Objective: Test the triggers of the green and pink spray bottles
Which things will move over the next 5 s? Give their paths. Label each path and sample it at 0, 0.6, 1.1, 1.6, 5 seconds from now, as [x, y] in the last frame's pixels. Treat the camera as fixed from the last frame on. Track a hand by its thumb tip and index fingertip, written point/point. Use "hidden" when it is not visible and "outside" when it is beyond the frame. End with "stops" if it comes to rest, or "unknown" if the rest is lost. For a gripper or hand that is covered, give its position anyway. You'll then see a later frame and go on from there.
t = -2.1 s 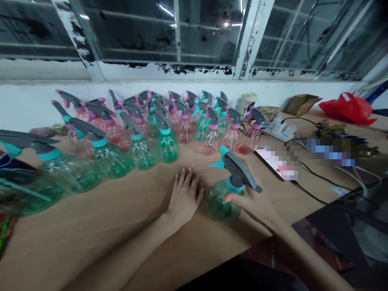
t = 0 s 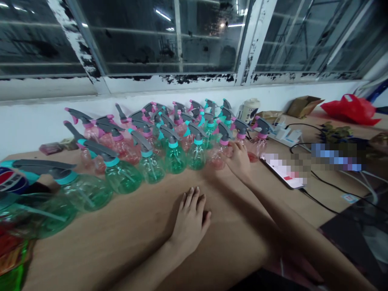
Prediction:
pink spray bottle with gray and pink trigger: [221, 150] [234, 193] [232, 195] [233, 200] hidden
right hand: [220, 150]/[225, 143] [233, 194]/[239, 166] [220, 180]/[221, 174] [224, 194]/[223, 176] unknown

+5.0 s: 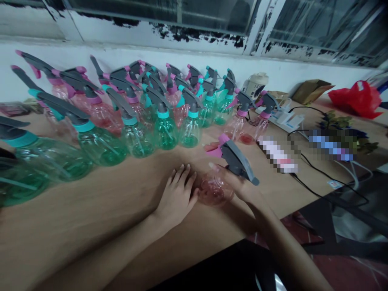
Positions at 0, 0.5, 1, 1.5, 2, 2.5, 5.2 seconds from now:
pink spray bottle with gray and pink trigger: hidden [219, 176] [218, 178] [226, 161] [217, 130] [214, 124] [214, 124]
pink spray bottle with gray and pink trigger: [238, 122] [238, 122] [238, 122] [238, 122] [238, 122] [238, 119] [221, 203]
pink spray bottle with gray and pink trigger: [257, 124] [257, 124] [257, 124] [257, 124] [257, 124] [257, 124] [242, 122]
left hand: [195, 189]/[195, 175] [196, 189]/[195, 175] [196, 188]/[195, 175] [194, 188]/[194, 175] [193, 189]/[194, 176] [193, 188]/[194, 176] [216, 228]/[213, 184]

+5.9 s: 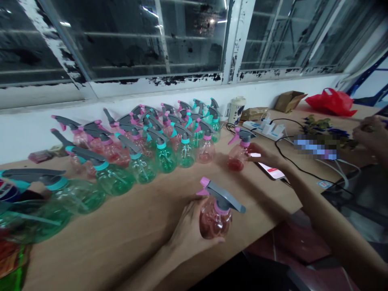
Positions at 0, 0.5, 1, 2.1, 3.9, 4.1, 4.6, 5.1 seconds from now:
pink spray bottle with gray and pink trigger: [217, 214] [213, 207] [221, 220] [220, 211] [214, 201] stops
pink spray bottle with gray and pink trigger: [240, 152] [252, 164] stops
left hand: [220, 241]/[209, 198] [217, 231]/[206, 196] unknown
right hand: [245, 158]/[241, 148] [271, 174]/[274, 151] [211, 214]/[208, 187] [214, 202]/[206, 190] [201, 190]/[205, 189] [201, 188]/[205, 191] [205, 190]/[203, 188] [201, 187]/[204, 192]

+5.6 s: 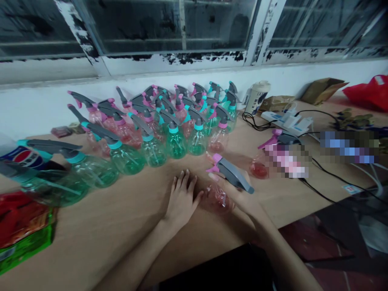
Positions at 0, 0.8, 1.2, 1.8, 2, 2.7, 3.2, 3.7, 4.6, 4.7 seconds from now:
pink spray bottle with gray and pink trigger: [222, 191] [221, 191] [220, 192] [219, 194] [219, 194] [224, 189] [245, 145] [240, 132] stops
right hand: [214, 177]/[211, 177] [211, 178]/[208, 170] [211, 179]/[209, 165] unknown

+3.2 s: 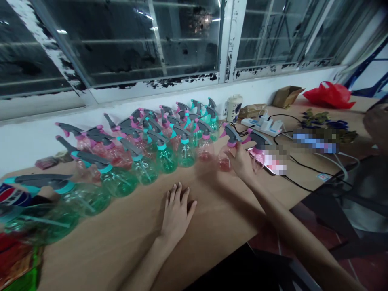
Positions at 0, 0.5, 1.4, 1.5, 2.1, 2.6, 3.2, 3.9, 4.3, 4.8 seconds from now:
pink spray bottle with gray and pink trigger: [229, 153] [223, 142] stops
pink spray bottle with gray and pink trigger: [255, 156] [255, 156] [255, 156] [255, 156] [254, 156] [215, 195] [213, 212] [226, 201] [217, 198] [215, 199]
left hand: [194, 201]/[188, 189] [193, 201]/[188, 189] [194, 201]/[189, 189] [194, 201]/[189, 189] [193, 200]/[188, 189] [208, 214]/[195, 186] [222, 236]/[212, 196] [186, 198]/[181, 187] stops
right hand: [227, 150]/[232, 143] [223, 139]/[226, 131] [218, 150]/[223, 143] [220, 153]/[224, 146] [256, 156]/[267, 145] [213, 196]/[210, 187] [203, 208]/[197, 188] [218, 192]/[210, 182] [204, 190]/[204, 183] [201, 189]/[202, 182]

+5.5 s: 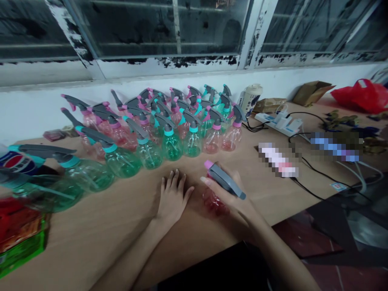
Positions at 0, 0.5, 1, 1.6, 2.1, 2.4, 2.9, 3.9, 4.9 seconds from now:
pink spray bottle with gray and pink trigger: [219, 195] [219, 196] [218, 195] [218, 199] [217, 199] [217, 200] [215, 200] [217, 201] [262, 161]
right hand: [203, 183]/[210, 185] [205, 189]/[206, 171] [204, 188]/[205, 174] [203, 189]/[204, 171] [202, 190]/[201, 181] [202, 189]/[203, 191] [201, 189]/[203, 168] [201, 215]/[210, 166] [261, 164]/[265, 158]

